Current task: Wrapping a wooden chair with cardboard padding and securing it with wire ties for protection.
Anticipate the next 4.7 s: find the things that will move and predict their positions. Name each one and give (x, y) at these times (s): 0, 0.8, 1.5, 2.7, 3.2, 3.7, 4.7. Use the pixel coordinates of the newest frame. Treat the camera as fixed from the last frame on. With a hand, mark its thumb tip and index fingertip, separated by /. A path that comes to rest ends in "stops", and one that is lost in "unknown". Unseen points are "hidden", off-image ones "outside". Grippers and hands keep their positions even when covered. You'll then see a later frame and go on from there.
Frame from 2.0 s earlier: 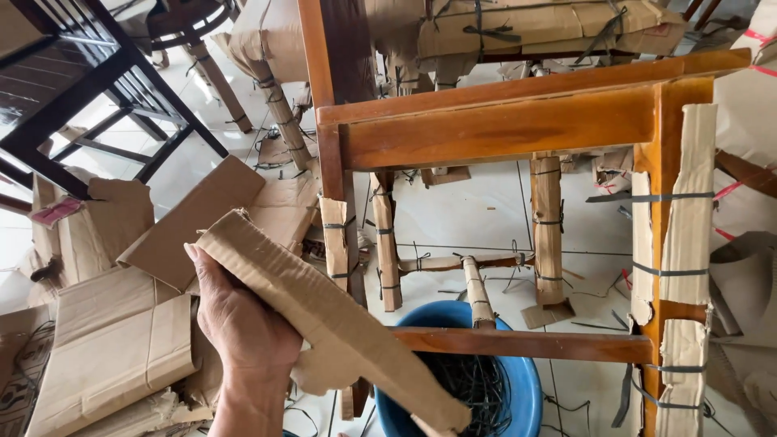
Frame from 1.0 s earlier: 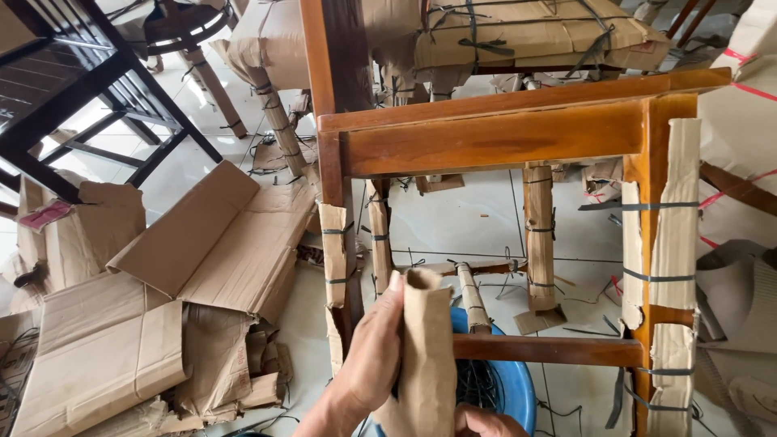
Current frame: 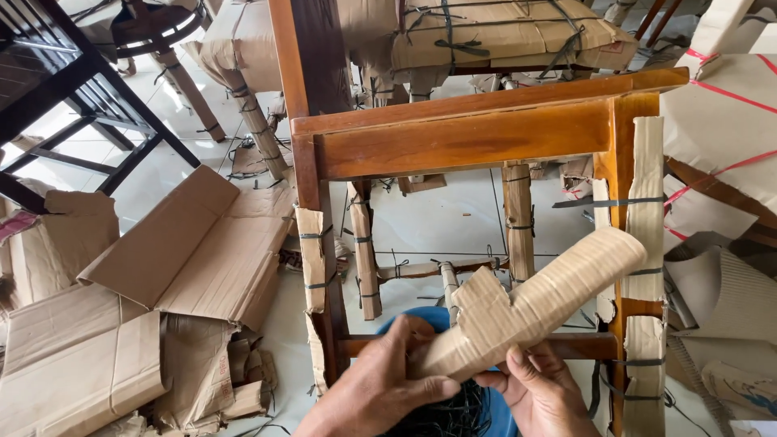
notched brown cardboard strip: (522, 318) (489, 338) (484, 344) (479, 346) (478, 350) (477, 355) (477, 343)
left hand: (451, 386)/(429, 342) (429, 366)/(421, 333) (430, 372)/(420, 334) (434, 375)/(416, 342) (432, 374)/(415, 341) (427, 374)/(413, 334) (435, 353)/(414, 331)
right hand: (512, 358)/(501, 337) (489, 376)/(472, 392) (560, 366)/(552, 322) (520, 328)/(529, 307) (524, 344)/(550, 341) (550, 371)/(553, 356) (537, 338)/(525, 304)

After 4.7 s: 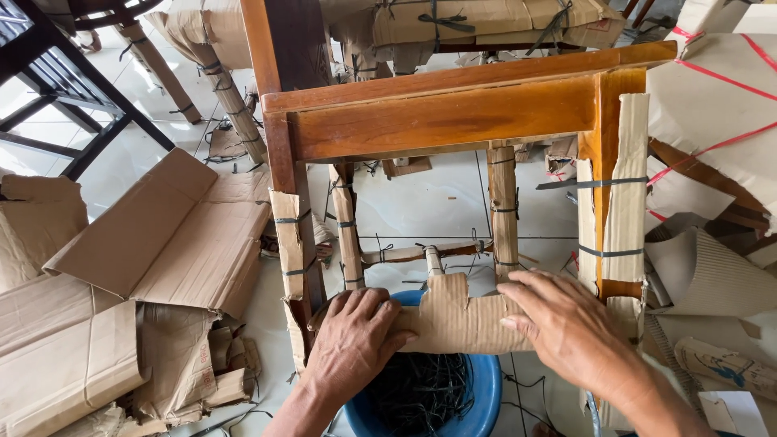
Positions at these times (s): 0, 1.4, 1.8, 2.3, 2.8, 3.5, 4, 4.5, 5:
left hand: (417, 334)/(396, 312) (384, 319)/(387, 320) (393, 341)/(391, 323) (422, 356)/(403, 322) (425, 331)/(407, 311) (407, 312)/(396, 286) (413, 318)/(399, 289) (420, 309)/(401, 299) (423, 336)/(421, 335)
right hand: (518, 318)/(507, 284) (529, 322)/(520, 319) (533, 320)/(525, 319) (524, 328)/(517, 314) (423, 397)/(425, 396) (423, 369)/(428, 363) (418, 376)/(412, 364) (448, 370)/(442, 362) (480, 359)/(471, 347)

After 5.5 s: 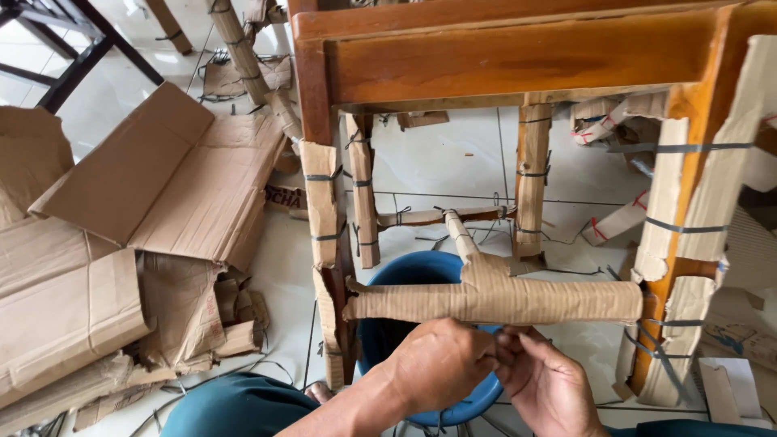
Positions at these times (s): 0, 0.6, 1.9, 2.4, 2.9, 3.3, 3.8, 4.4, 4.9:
notched brown cardboard strip: (492, 300) (470, 292) stops
black rubber tie strip: (500, 335) (638, 343) (637, 357) (630, 347) (631, 344) (623, 340) (626, 350) (619, 347) (627, 345)
left hand: (487, 360)/(483, 366) (587, 317)/(581, 257) (580, 326)/(601, 271) (584, 326)/(606, 271) (583, 307)/(615, 276) (609, 317)/(592, 279) (603, 312)/(584, 272) (611, 317)/(636, 271) (604, 318)/(630, 271)
right hand: (528, 343)/(510, 331) (559, 342)/(540, 339) (594, 325)/(584, 324) (595, 324)/(593, 316) (609, 331)/(602, 311) (610, 316)/(588, 324) (607, 319)/(586, 323) (606, 321)/(579, 321) (610, 319)/(595, 321)

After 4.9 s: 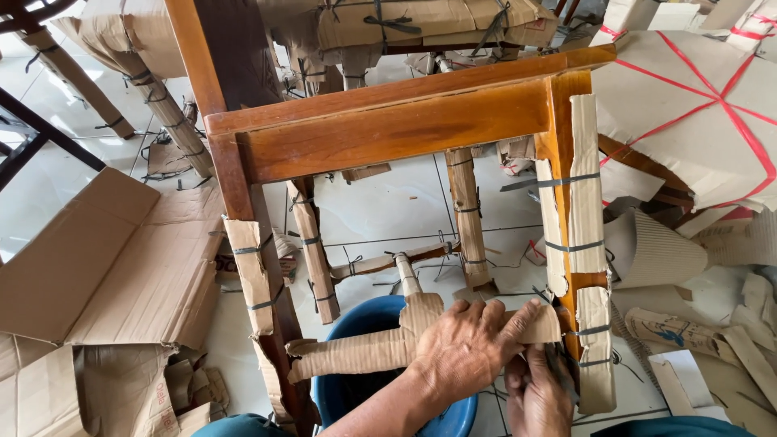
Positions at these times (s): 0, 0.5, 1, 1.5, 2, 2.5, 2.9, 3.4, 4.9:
black rubber tie strip: (555, 364) (553, 359) (549, 360) (556, 362) (549, 365) (554, 372) (554, 372) (551, 358) (518, 353)
left hand: (520, 344)/(533, 297) (520, 339)/(528, 299) (516, 333)/(511, 304) (522, 332)/(515, 302) (501, 334)/(517, 290) (504, 335)/(516, 295) (534, 348)/(521, 297) (526, 334)/(507, 316) (515, 335)/(519, 305)
right hand: (537, 342)/(526, 346) (538, 340)/(537, 346) (536, 341)/(522, 338) (536, 344)/(518, 341) (526, 344)/(524, 334) (532, 347)/(515, 349) (530, 342)/(525, 326) (534, 345)/(518, 346) (523, 376)/(502, 380)

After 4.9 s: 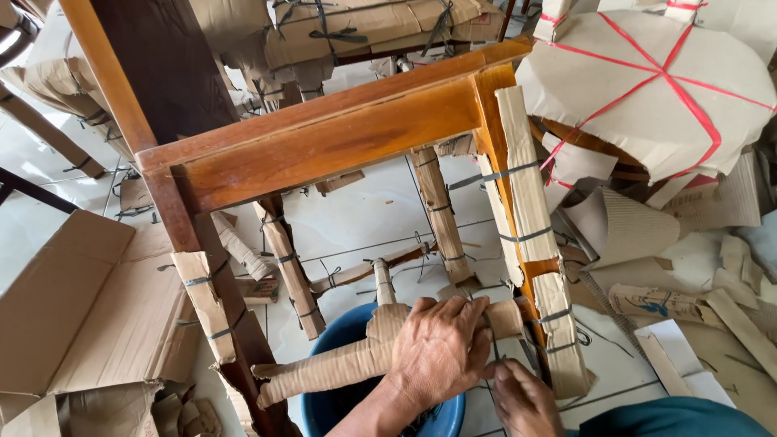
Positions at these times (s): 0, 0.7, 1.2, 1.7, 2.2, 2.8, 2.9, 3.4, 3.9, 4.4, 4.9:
black rubber tie strip: (495, 346) (478, 298) (468, 298) (478, 295) (478, 309) (483, 321) (482, 323) (491, 338) (506, 319) (498, 311) (490, 312)
left hand: (480, 333)/(481, 302) (487, 325)/(464, 331) (490, 326)/(479, 315) (493, 327)/(480, 310) (489, 327)/(481, 312) (482, 302)/(481, 307) (483, 307)/(484, 306) (491, 318)/(491, 314) (488, 333)/(496, 330) (492, 327)/(492, 328) (484, 317)/(484, 320)
right hand: (501, 369)/(483, 375) (470, 289)/(470, 284) (458, 292)/(442, 289) (485, 342)/(476, 335) (474, 337)/(469, 333) (474, 354)/(462, 357) (484, 361)/(472, 366) (518, 389)/(512, 387) (516, 323)/(513, 319) (503, 339)/(514, 301) (491, 336)/(506, 309)

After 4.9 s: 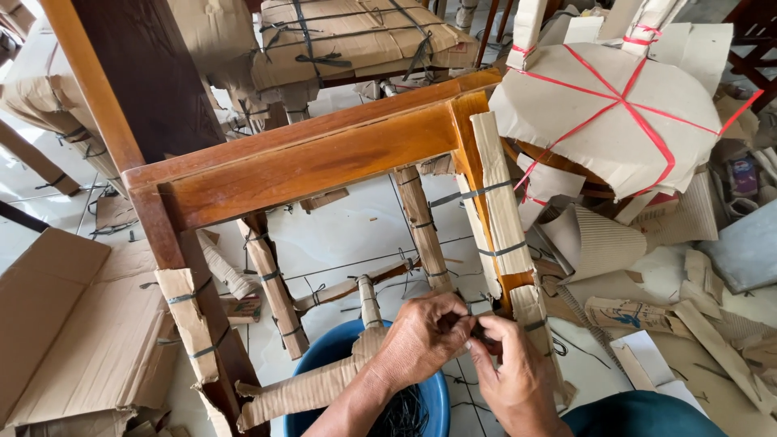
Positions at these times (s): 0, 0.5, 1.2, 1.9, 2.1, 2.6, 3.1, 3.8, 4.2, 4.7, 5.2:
black rubber tie strip: (471, 323) (462, 328) (468, 337) (471, 338) (469, 338) (465, 342) (463, 346) (470, 323) (465, 320) (465, 326) (470, 325)
left hand: (466, 328)/(465, 330) (455, 324)/(454, 310) (452, 347)/(464, 337) (458, 338)/(457, 327) (445, 331)/(444, 324) (448, 325)/(448, 331) (469, 332)/(461, 335) (469, 344)/(467, 346) (468, 338)/(462, 343) (469, 331)/(461, 309) (456, 340)/(457, 295)
right hand: (473, 347)/(487, 320) (467, 352)/(468, 348) (473, 343)/(469, 345) (479, 344)/(478, 342) (484, 348)/(487, 350) (486, 375)/(481, 366) (484, 388)/(475, 379) (498, 342)/(485, 313) (477, 342)/(475, 330) (469, 351)/(476, 320) (475, 338)/(478, 324)

